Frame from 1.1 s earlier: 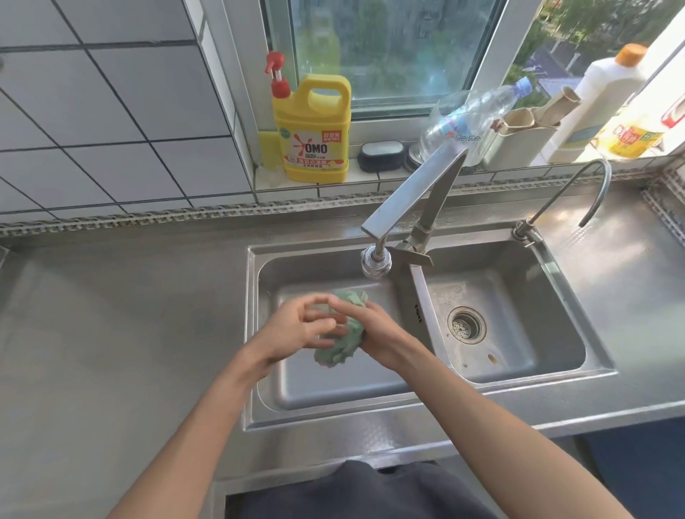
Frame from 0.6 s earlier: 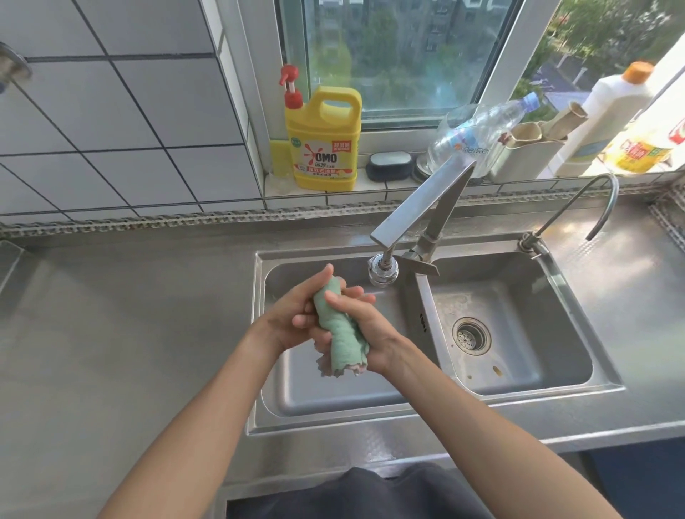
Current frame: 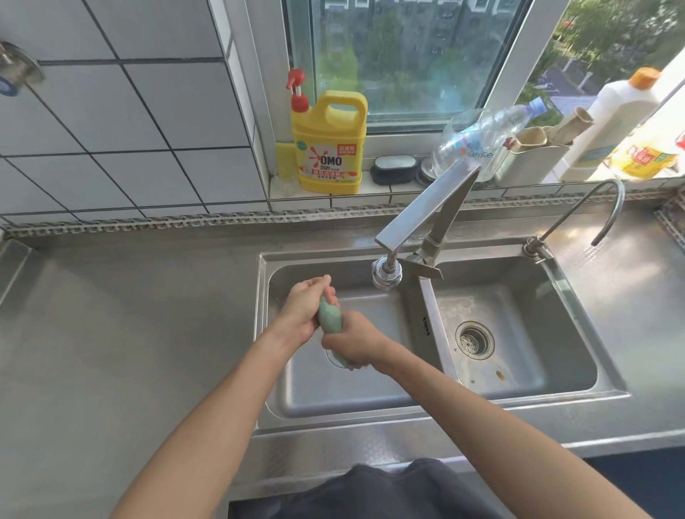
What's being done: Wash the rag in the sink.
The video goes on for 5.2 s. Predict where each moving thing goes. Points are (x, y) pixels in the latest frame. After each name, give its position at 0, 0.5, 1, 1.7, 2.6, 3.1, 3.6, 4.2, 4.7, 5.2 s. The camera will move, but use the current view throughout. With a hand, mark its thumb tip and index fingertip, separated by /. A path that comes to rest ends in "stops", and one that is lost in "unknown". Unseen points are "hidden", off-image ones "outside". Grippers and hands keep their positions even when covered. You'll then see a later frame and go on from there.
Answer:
green cleaning rag: (331, 318) (331, 306) (332, 294) (331, 298) (332, 294) (333, 292) (328, 281) (320, 298) hidden hidden
left hand: (329, 282)/(326, 286) (320, 298)/(324, 287) (326, 262)/(327, 270) (318, 219)/(349, 217) (317, 279)/(320, 287) (319, 247)/(333, 268) (293, 228)/(335, 239) (318, 248)/(327, 254) (313, 273)/(326, 274) (309, 273)/(320, 284)
right hand: (331, 343)/(335, 339) (343, 324)/(336, 315) (326, 323)/(349, 300) (317, 274)/(286, 290) (343, 328)/(334, 319) (334, 310)/(347, 280) (326, 264)/(314, 296) (317, 323)/(326, 316) (341, 315)/(334, 299) (338, 319)/(333, 310)

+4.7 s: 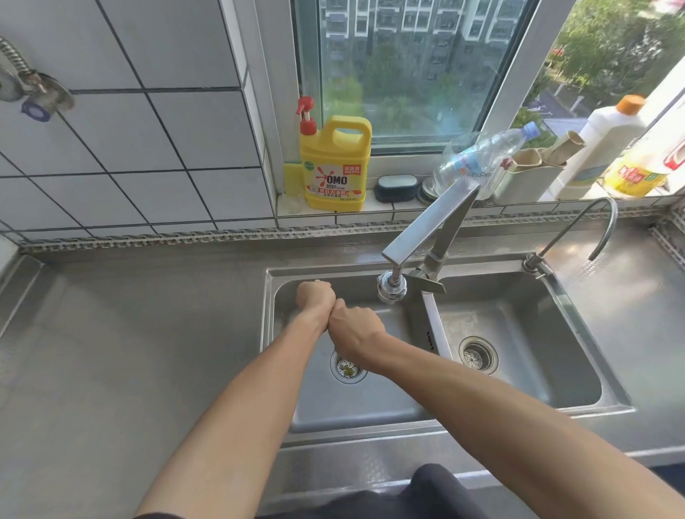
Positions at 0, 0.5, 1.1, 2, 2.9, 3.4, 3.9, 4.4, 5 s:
green cleaning rag: hidden hidden (340, 304) (351, 341) (344, 339) (333, 339) (361, 334) (360, 332) (396, 276)
left hand: (319, 287)/(332, 288) (315, 287)/(326, 298) (342, 290)/(353, 301) (342, 313)/(350, 299) (359, 322)/(358, 298) (328, 299)/(353, 306) (321, 308)/(319, 303) (360, 326)/(356, 333) (349, 231)/(341, 222)
right hand: (347, 328)/(340, 312) (344, 332)/(339, 323) (331, 329)/(343, 311) (354, 301)/(344, 310) (359, 309)/(343, 314) (372, 311)/(366, 310) (364, 313)/(361, 317) (364, 323)/(352, 328) (479, 244)/(467, 256)

